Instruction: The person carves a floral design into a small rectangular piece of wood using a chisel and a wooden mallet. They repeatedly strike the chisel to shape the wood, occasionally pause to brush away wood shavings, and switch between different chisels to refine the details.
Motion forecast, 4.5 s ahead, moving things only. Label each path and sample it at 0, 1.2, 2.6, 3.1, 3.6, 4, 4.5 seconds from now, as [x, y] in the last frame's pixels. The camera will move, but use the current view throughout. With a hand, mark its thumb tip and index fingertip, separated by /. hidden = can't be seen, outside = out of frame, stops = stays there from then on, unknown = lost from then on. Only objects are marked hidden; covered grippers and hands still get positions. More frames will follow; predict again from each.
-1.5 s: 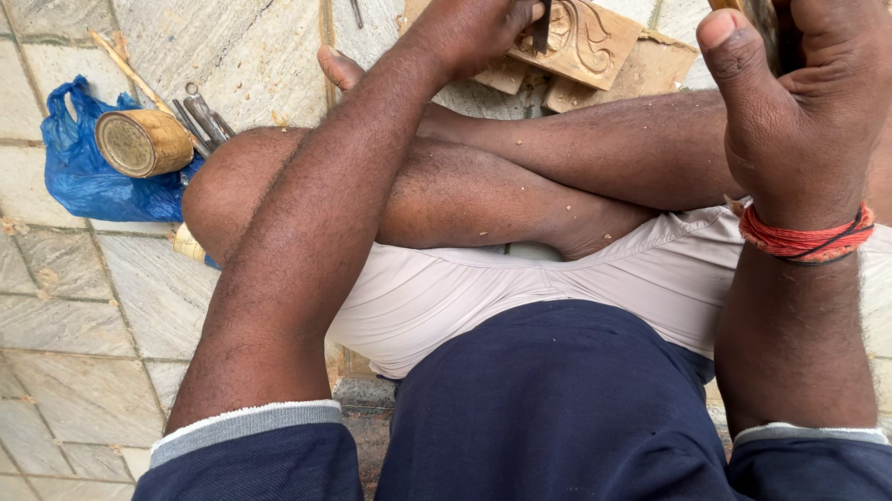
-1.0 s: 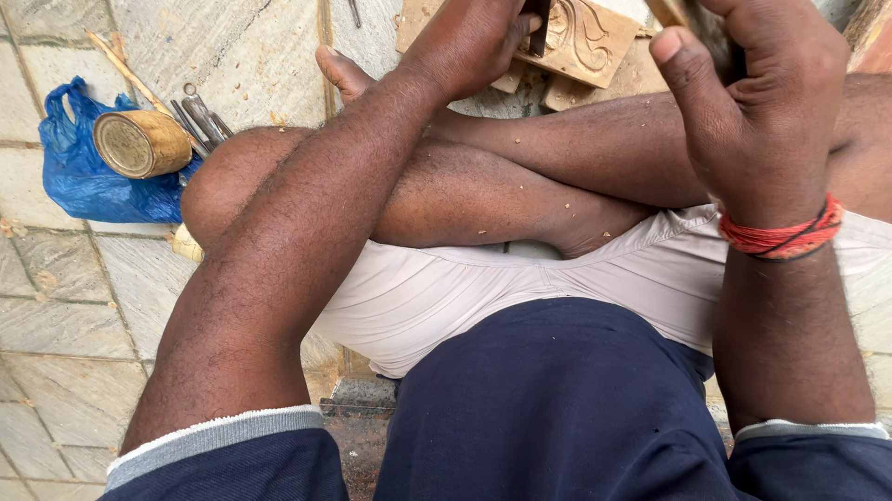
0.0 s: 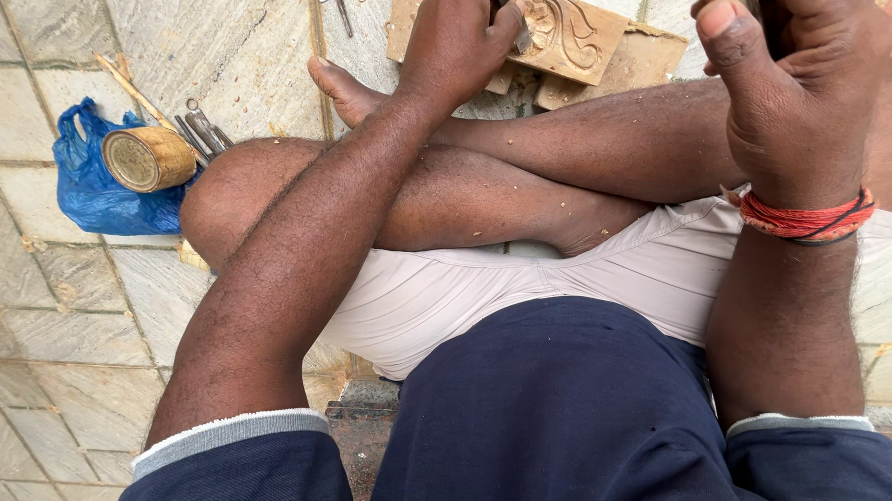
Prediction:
flat wooden mallet: [760, 17] hidden [736, 7] [830, 26] outside outside outside
wide flat steel chisel: [513, 19] hidden hidden [541, 4] outside outside outside
left hand: [511, 8]/[494, 22] [519, 13]/[506, 27] [538, 13]/[524, 11] outside/[506, 0] outside outside outside
right hand: [715, 21]/[714, 32] [652, 9]/[661, 20] [696, 12]/[698, 23] outside/[757, 9] outside outside outside

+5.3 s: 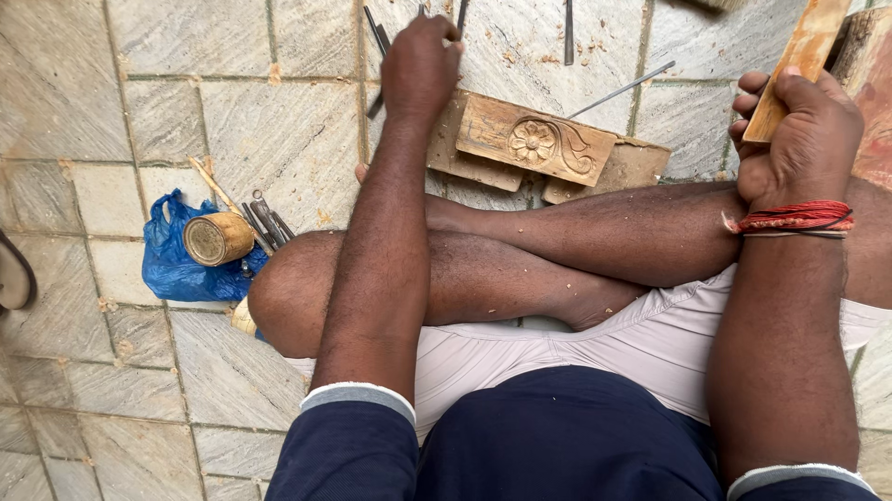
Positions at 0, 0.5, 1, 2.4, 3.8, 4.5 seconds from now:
flat wooden mallet: [800, 67] [799, 67] [771, 85] [768, 66] [699, 139] [616, 187]
wide flat steel chisel: [379, 100] [387, 83] [394, 68] [340, 55] [383, 129] [383, 129]
narrow dark steel chisel: [375, 33] [375, 33] [375, 33] [375, 33] [546, 157] [552, 175]
left hand: [460, 47]/[455, 36] [413, 23]/[420, 11] [390, 98]/[374, 91] [393, 85]/[383, 98] [539, 152]/[545, 141] [541, 160]/[545, 158]
right hand: [790, 75]/[781, 64] [800, 70]/[781, 73] [784, 77]/[760, 83] [774, 78]/[754, 78] [700, 149]/[684, 137] [613, 219]/[637, 174]

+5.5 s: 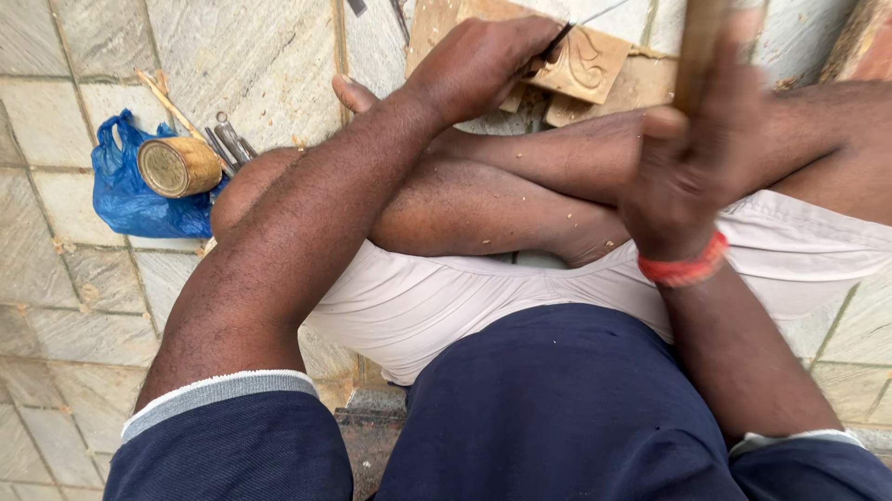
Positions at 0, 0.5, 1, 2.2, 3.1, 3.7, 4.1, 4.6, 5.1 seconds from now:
flat wooden mallet: [701, 53] [582, 31] [662, 44] [705, 31] [662, 34] [576, 14] [566, 10] [722, 28] [738, 32]
narrow dark steel chisel: [557, 39] [554, 60] [552, 48] [511, 19] [525, 18] [525, 37] [528, 38] [516, 9] [519, 22]
left hand: [532, 52]/[551, 42] [530, 61]/[544, 53] [544, 69]/[541, 49] [529, 36]/[510, 25] [534, 43]/[510, 4] [532, 53]/[509, 11] [530, 53]/[513, 22] [541, 23]/[534, 26] [536, 41]/[512, 30]
right hand: [598, 109]/[621, 30] [601, 118]/[624, 44] [649, 93]/[689, 28] [699, 58]/[725, 7] [660, 79]/[687, 21] [627, 74]/[638, 12] [633, 86]/[630, 27] [702, 54]/[714, 0] [733, 58]/[735, 17]

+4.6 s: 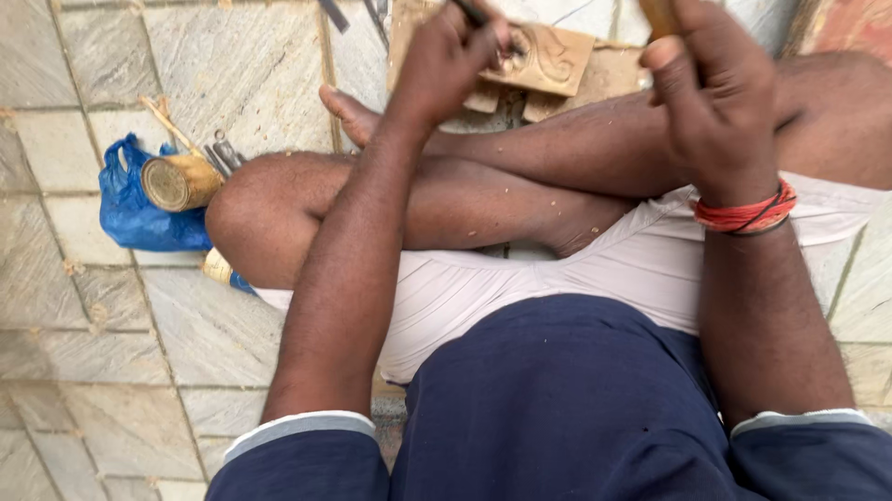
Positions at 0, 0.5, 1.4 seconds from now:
flat wooden mallet: [661, 18] [680, 20] [597, 43]
narrow dark steel chisel: [478, 18] [485, 30] [495, 33]
left hand: [503, 29]/[498, 33] [503, 47]/[480, 39] [507, 48]/[487, 34]
right hand: [644, 44]/outside [677, 45]/[679, 7] [586, 90]/[606, 42]

